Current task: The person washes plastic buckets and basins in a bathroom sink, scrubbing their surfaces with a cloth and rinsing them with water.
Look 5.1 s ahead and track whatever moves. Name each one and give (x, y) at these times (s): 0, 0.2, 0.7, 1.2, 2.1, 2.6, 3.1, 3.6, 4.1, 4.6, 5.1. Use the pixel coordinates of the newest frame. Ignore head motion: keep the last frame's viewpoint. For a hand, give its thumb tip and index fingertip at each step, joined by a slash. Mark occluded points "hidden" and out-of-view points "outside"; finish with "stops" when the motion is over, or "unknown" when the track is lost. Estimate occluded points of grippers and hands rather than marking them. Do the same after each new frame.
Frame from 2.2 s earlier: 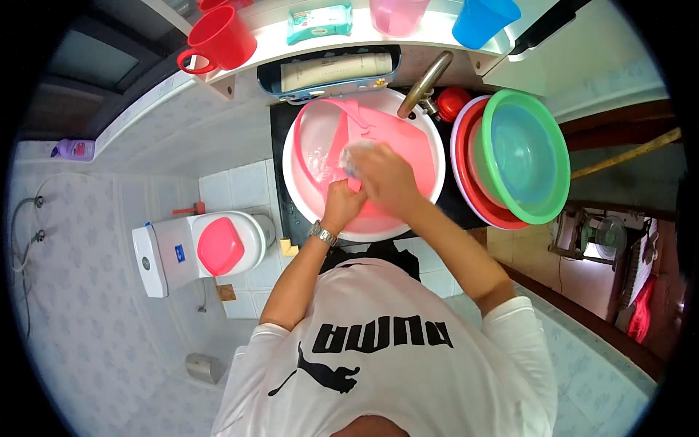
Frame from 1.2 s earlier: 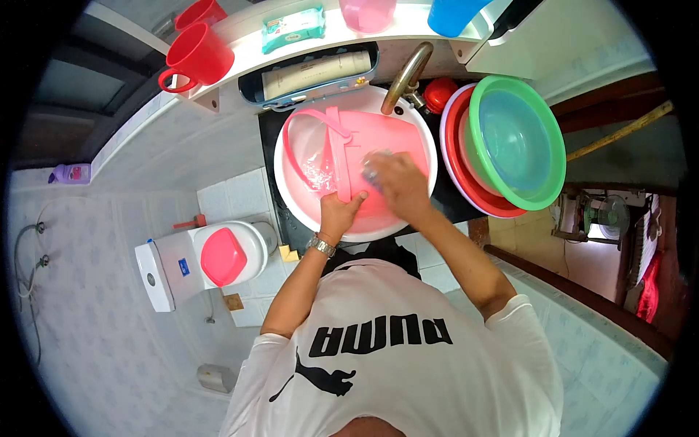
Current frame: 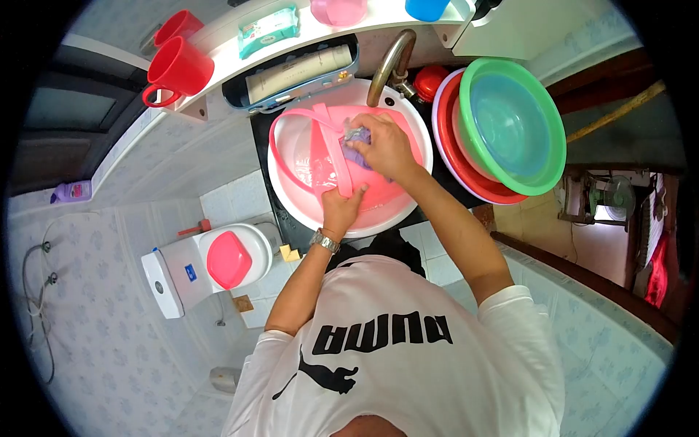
pink plastic bucket with handle: (364, 156) (361, 156) (358, 161) (345, 154) (338, 156) (341, 156) (339, 157) (331, 159) (349, 156) (354, 144) (353, 151)
purple and silver scrubbing cloth: (357, 144) (391, 137) (376, 140) (386, 142) (391, 148) (387, 134) (389, 138) (382, 144) (380, 147) (347, 179) (345, 142)
left hand: (369, 187)/(358, 194) (365, 179)/(354, 185) (368, 177)/(349, 180) (290, 161)/(272, 168) (270, 153)/(260, 159) (291, 128)/(290, 136) (292, 171)/(281, 170) (373, 210)/(361, 206) (368, 189)/(360, 194) (323, 148)/(336, 163) (347, 171)/(336, 169)
right hand: (355, 147)/(353, 129) (389, 131)/(389, 118) (382, 143)/(376, 130) (385, 149)/(384, 133) (385, 184)/(385, 141) (391, 178)/(383, 138) (395, 169)/(385, 136) (380, 159)/(370, 124) (390, 146)/(380, 125) (359, 193)/(340, 182) (346, 136)/(338, 116)

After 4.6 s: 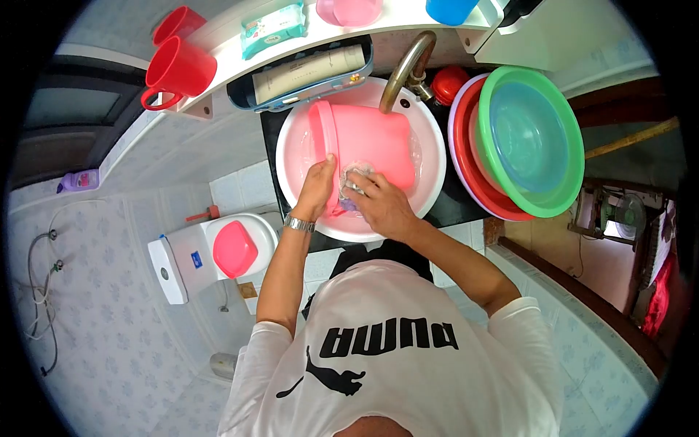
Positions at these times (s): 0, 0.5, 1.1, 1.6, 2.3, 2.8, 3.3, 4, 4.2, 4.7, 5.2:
purple and silver scrubbing cloth: (354, 188) (354, 148) (349, 175) (347, 144) (334, 164) (327, 133) (329, 121) (339, 187) (345, 145) (374, 134) (389, 134)
left hand: (330, 153)/(343, 169) (354, 180)/(344, 175) (349, 182)/(340, 181) (348, 180)/(337, 180) (347, 181)/(338, 178) (352, 182)/(340, 185) (354, 185)/(341, 192) (357, 196)/(348, 193) (359, 201)/(340, 205) (359, 197)/(348, 203) (359, 197)/(342, 206)
right hand: (365, 202)/(347, 190) (355, 142)/(348, 120) (353, 168)/(342, 141) (354, 147)/(361, 114) (336, 178)/(328, 165) (326, 146)/(316, 137) (321, 133)/(316, 114) (348, 191)/(335, 178) (350, 159)/(338, 146) (376, 146)/(366, 135) (390, 146)/(386, 130)

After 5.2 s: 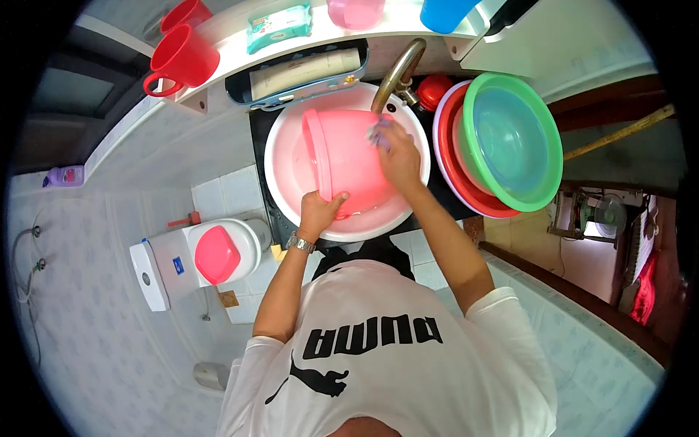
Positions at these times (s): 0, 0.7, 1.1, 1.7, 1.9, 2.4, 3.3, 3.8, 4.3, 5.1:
pink plastic bucket with handle: (355, 161) (352, 161) (356, 167) (363, 167) (366, 159) (365, 160) (350, 157) (345, 156) (341, 158) (328, 159)
purple and silver scrubbing cloth: (379, 133) (350, 142) (318, 176) (321, 171) (322, 138) (331, 163) (365, 155) (390, 136) (383, 145) (412, 170)
left hand: (348, 195)/(331, 204) (346, 214)/(339, 209) (341, 199)/(333, 196) (333, 190)/(333, 181) (339, 193)/(329, 184) (341, 194)/(330, 188) (337, 166)/(336, 184) (351, 193)/(336, 193) (346, 162)/(333, 180) (366, 204)/(347, 194)
right hand: (380, 145)/(376, 129) (355, 162)/(346, 141) (332, 187)/(314, 177) (333, 193)/(317, 180) (332, 159)/(317, 143) (341, 181)/(324, 170) (370, 172)/(358, 155) (388, 149)/(386, 127) (387, 160)/(383, 140) (412, 160)/(410, 150)

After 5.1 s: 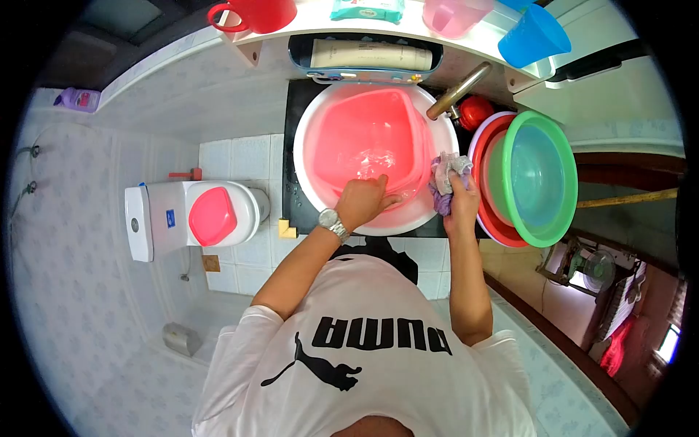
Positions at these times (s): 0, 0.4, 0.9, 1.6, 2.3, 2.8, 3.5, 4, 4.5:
pink plastic bucket with handle: (369, 147) (372, 152) (381, 163) (392, 160) (377, 163) (360, 159) (350, 155) (377, 153) (381, 159)
purple and silver scrubbing cloth: (448, 180) (450, 162) (456, 165) (464, 168) (432, 201) (401, 217) (377, 227) (406, 215) (448, 180)
left hand: (396, 201)/(378, 187) (401, 205)/(391, 195) (384, 209)/(366, 194) (334, 153)/(322, 151) (356, 117)/(353, 132) (375, 94)/(359, 106) (430, 105)/(406, 110) (404, 120)/(364, 111) (320, 163)/(309, 158)
right hand: (452, 171)/(451, 161) (422, 168)/(454, 159) (439, 181)/(454, 163) (452, 176)/(456, 161) (430, 183)/(424, 181) (397, 193)/(387, 193) (369, 203)/(358, 205) (399, 193)/(390, 193) (439, 181)/(439, 185)

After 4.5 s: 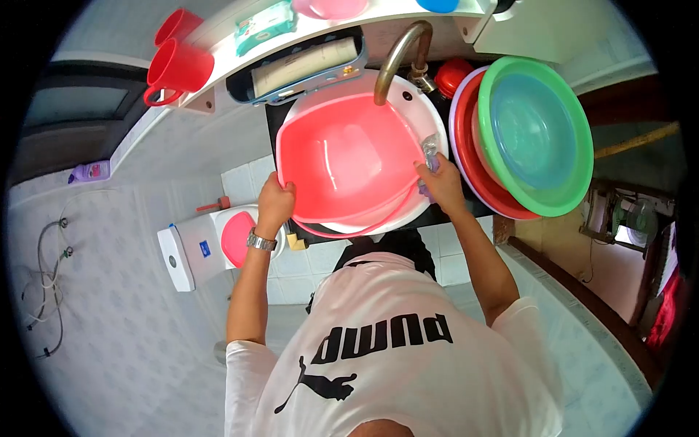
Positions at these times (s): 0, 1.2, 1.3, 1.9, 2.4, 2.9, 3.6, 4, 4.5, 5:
pink plastic bucket with handle: (349, 161) (342, 142) (342, 142) (348, 140) (351, 147) (359, 152) (362, 155) (357, 151) (364, 152) (353, 150)
purple and silver scrubbing cloth: (429, 162) (421, 147) (414, 153) (399, 163) (373, 146) (324, 171) (361, 177) (329, 145) (358, 134) (323, 124)
left hand: (291, 181)/(284, 177) (315, 201)/(304, 192) (317, 197)/(307, 192) (324, 198)/(314, 191) (327, 197)/(313, 191) (315, 184)/(306, 183) (316, 188)/(309, 185) (314, 190)/(313, 192) stops
right hand: (418, 166)/(422, 169) (424, 162)/(424, 136) (419, 168)/(418, 142) (404, 174)/(402, 150) (373, 154)/(366, 139) (330, 182)/(325, 177) (369, 187)/(372, 183) (322, 148)/(328, 144) (352, 126)/(354, 126) (319, 120)/(323, 109)

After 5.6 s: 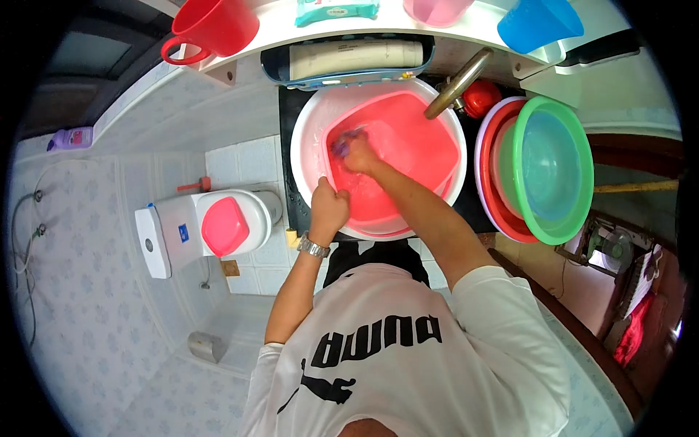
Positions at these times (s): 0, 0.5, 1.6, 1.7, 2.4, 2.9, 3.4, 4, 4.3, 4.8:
pink plastic bucket with handle: (388, 157) (390, 164) (387, 181) (387, 182) (388, 179) (389, 173) (388, 172) (378, 155) (375, 155) (373, 166)
purple and silver scrubbing cloth: (346, 144) (378, 181) (378, 194) (381, 190) (367, 171) (358, 217) (364, 217) (395, 199) (362, 207) (369, 191)
left hand: (342, 192)/(331, 190) (333, 193)/(323, 191) (329, 197)/(321, 195) (328, 199)/(321, 196) (335, 201)/(326, 196) (334, 191)/(322, 190) (329, 176)/(320, 180) (319, 157)/(312, 158) (316, 147)/(302, 147) (346, 202)/(335, 214)
right hand: (343, 151)/(340, 146) (381, 193)/(381, 184) (392, 201)/(383, 197) (393, 193)/(382, 191) (370, 185)/(373, 176) (367, 222)/(364, 213) (374, 232)/(372, 212) (413, 205)/(402, 192) (383, 223)/(377, 206) (381, 206)/(379, 190)

